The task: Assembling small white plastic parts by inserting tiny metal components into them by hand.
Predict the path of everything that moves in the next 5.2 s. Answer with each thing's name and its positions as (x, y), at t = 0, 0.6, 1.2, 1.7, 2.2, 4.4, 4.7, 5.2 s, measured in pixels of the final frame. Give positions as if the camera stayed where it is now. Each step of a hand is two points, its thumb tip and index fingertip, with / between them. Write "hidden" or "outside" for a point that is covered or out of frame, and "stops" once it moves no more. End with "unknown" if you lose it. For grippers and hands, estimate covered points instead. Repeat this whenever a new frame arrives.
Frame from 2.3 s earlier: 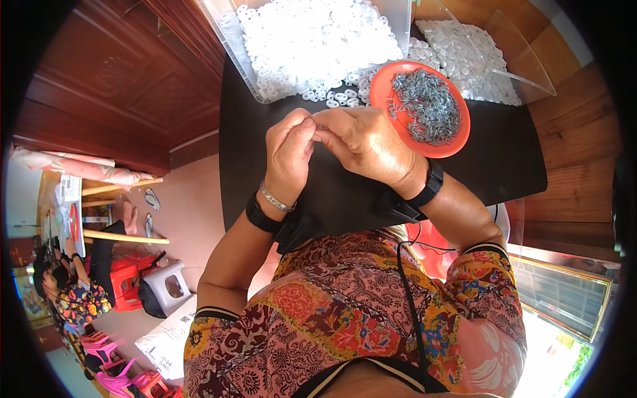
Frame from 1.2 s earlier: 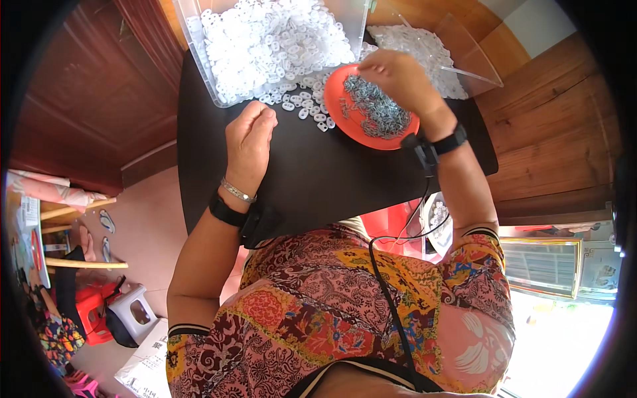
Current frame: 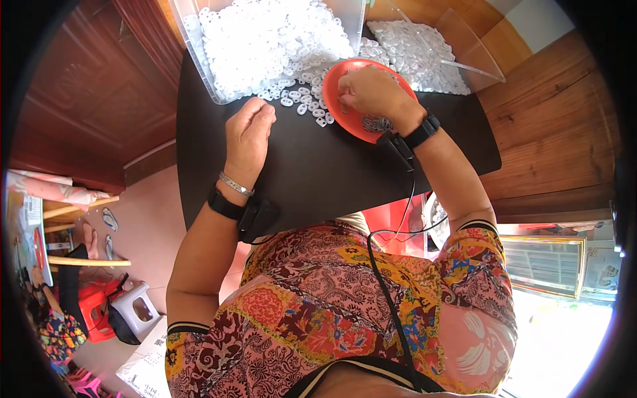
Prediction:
left hand: (272, 108)/(271, 123) (261, 91)/(257, 101) (264, 98)/(261, 106) (277, 97)/(273, 106) (299, 109)/(294, 116) (255, 98)/(260, 108) (257, 100)/(262, 111) (259, 103)/(263, 110)
right hand: (348, 98)/(351, 97) (350, 92)/(352, 91) (362, 80)/(359, 75) (359, 92)/(360, 94) (376, 80)/(376, 77) (291, 98)/(293, 94) (288, 98)/(290, 94) (264, 98)/(261, 95)

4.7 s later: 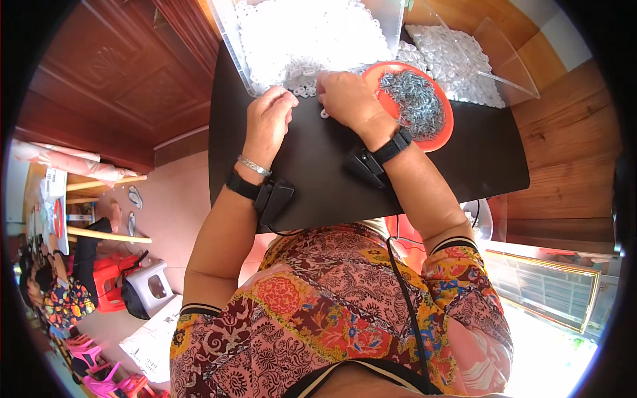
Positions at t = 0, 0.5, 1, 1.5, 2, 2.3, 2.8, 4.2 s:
left hand: (292, 96)/(296, 107) (294, 99)/(297, 107) (279, 92)/(285, 102) (284, 91)/(290, 100) (274, 88)/(280, 97) (276, 79)/(282, 88) (295, 90)/(301, 100) (304, 100)/(313, 113)
right hand: (322, 96)/(325, 92) (299, 94)/(296, 91) (288, 103)/(284, 90) (291, 99)/(284, 87) (298, 88)/(295, 84) (379, 62)/(378, 55) (390, 103)/(387, 101) (333, 70)/(329, 85)

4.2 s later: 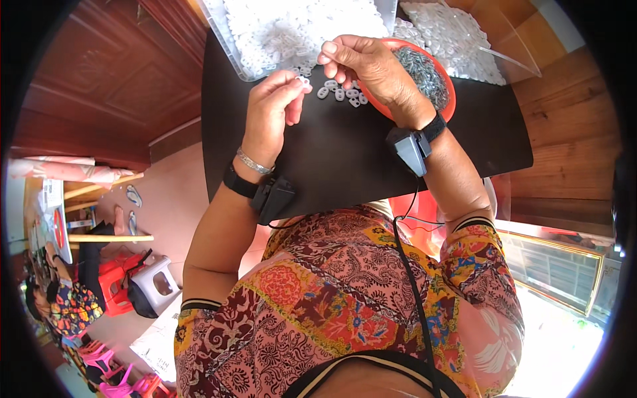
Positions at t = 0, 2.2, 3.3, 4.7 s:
white oval plastic part: (304, 83) hidden (310, 91) (277, 80)
tiny metal pin: (320, 54) (317, 90) (312, 84) (278, 74)
right hand: (327, 47)/(324, 64) (324, 87)/(321, 86) (319, 80)/(311, 77) (331, 76)/(326, 68)

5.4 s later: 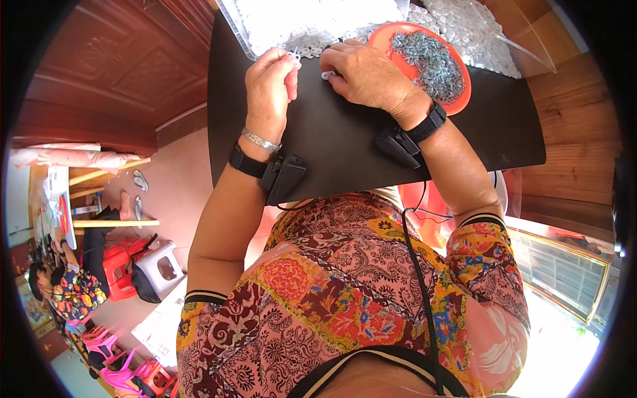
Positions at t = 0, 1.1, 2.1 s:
white oval plastic part: (297, 63) (301, 65) (310, 71)
tiny metal pin: (296, 54) (302, 55) (309, 64)
white oval plastic part: (327, 75) (326, 51) (310, 58)
left hand: (290, 58)/(298, 66) (294, 62)/(301, 69) (305, 65)/(309, 79)
right hand: (336, 75)/(333, 69) (331, 46)/(320, 45) (317, 67)/(310, 56)

